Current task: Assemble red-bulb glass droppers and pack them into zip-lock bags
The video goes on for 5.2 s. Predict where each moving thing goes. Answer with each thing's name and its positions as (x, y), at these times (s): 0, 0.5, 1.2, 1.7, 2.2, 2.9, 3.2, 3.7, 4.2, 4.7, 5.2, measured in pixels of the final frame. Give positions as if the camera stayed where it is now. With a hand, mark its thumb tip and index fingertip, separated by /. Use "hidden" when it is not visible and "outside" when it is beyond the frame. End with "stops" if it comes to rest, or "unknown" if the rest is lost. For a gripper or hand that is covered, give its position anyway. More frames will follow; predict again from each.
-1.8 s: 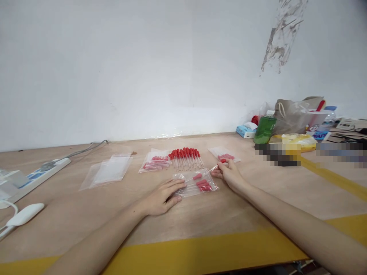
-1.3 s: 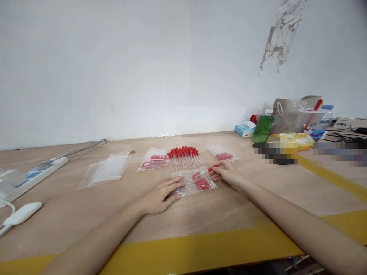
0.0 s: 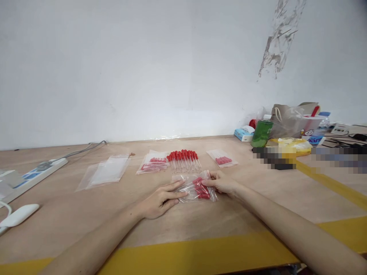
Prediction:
clear zip-lock bag of droppers: (194, 187) (224, 153) (220, 158) stops
clear zip-lock bag: hidden (104, 172) (107, 170) (189, 194) (184, 195) (183, 193) (185, 193) (187, 190) (187, 188) stops
red-bulb glass dropper: hidden hidden hidden (199, 162) (204, 166) (215, 172) (213, 175) (199, 185) (197, 188) (197, 188) (192, 190)
left hand: (179, 201)/(190, 192) (118, 169)/(110, 171) (111, 171)/(109, 174) (175, 198)/(182, 188) (167, 199)/(182, 194) (196, 208)/(193, 189) (184, 202)/(191, 187) (189, 200)/(192, 185) (188, 197)/(191, 183) (180, 200)/(186, 187) (180, 199)/(186, 185)
right hand: (202, 181)/(201, 182) (231, 148)/(230, 148) (220, 160)/(221, 156) (200, 162)/(200, 162) unknown

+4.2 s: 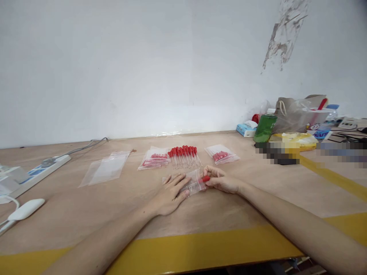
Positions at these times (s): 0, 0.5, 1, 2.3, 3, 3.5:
red-bulb glass dropper: hidden hidden hidden (199, 155) (219, 166) (217, 170)
left hand: (189, 192)/(192, 178) (181, 195)/(187, 183) (181, 194)/(186, 180) (181, 194)/(188, 187) (181, 194)/(188, 183) (181, 194)/(187, 181)
right hand: (206, 185)/(206, 178) (209, 179)/(208, 174) (206, 182)/(207, 178) (197, 154)/(198, 153) (218, 163)/(226, 158) (218, 168)/(223, 167)

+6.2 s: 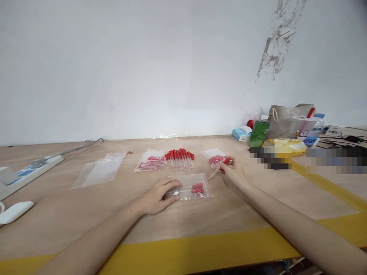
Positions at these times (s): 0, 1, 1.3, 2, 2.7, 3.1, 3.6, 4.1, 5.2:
red-bulb glass dropper: (219, 168) (196, 183) (191, 185) hidden hidden hidden hidden hidden hidden
red-bulb glass dropper: hidden hidden hidden hidden (191, 159) (212, 162) (205, 175) (192, 187) hidden
right hand: (219, 163)/(225, 157) (204, 180)/(200, 182) (203, 177)/(206, 178) (200, 176)/(203, 180) (188, 157)/(189, 156) (209, 159)/(214, 150) (210, 168)/(214, 167) (200, 183)/(197, 183) (188, 152)/(191, 152)

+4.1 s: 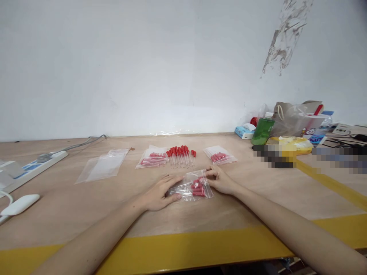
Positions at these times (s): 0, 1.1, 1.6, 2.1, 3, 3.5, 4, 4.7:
clear zip-lock bag: (192, 186) (192, 187) (192, 186) (191, 185) (191, 184) (197, 178) (203, 167) (210, 155)
red-bulb glass dropper: (195, 158) (196, 157) (219, 167) (203, 174) (189, 178) hidden hidden hidden
right hand: (202, 180)/(199, 180) (189, 149)/(192, 149) (224, 158)/(229, 155) (211, 170)/(215, 168) (201, 171)/(201, 174) (205, 167)/(206, 170) unknown

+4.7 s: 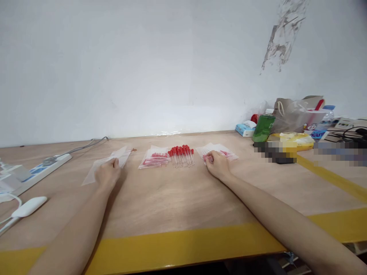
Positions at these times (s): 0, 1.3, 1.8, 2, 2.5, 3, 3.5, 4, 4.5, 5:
clear zip-lock bag: (112, 162) (194, 185) (194, 185) (194, 184) stops
red-bulb glass dropper: hidden (218, 164) (221, 164) (217, 164) (204, 178) (199, 181) (201, 179) (199, 186) stops
left hand: (120, 161)/(120, 162) (181, 197)/(188, 186) (180, 197)/(187, 186) (181, 197)/(187, 185) (180, 196)/(185, 178) (181, 196)/(187, 183) unknown
right hand: (208, 158)/(208, 157) (220, 159)/(226, 152) (221, 158)/(227, 153) (218, 161)/(223, 157) (211, 178)/(209, 177) (204, 175)/(206, 177) (208, 183)/(209, 174) (211, 183)/(206, 182) (212, 179)/(213, 178) (187, 152)/(194, 147)

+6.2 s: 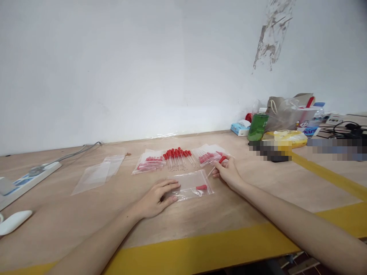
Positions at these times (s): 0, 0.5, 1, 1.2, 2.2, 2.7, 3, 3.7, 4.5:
red-bulb glass dropper: (216, 167) (202, 180) (193, 186) (192, 186) (190, 187) (190, 187) (190, 187) hidden hidden
red-bulb glass dropper: hidden hidden hidden (193, 158) (195, 157) (217, 166) (202, 177) (190, 184) hidden
red-bulb glass dropper: hidden hidden hidden hidden hidden hidden hidden (189, 159) (193, 153)
right hand: (212, 162)/(221, 158) (210, 182)/(212, 180) (206, 191)/(200, 187) (203, 187)/(201, 186) (192, 153)/(196, 145) (215, 163)/(222, 155) (210, 175)/(211, 173) (205, 178)/(203, 180) (192, 155)/(193, 148)

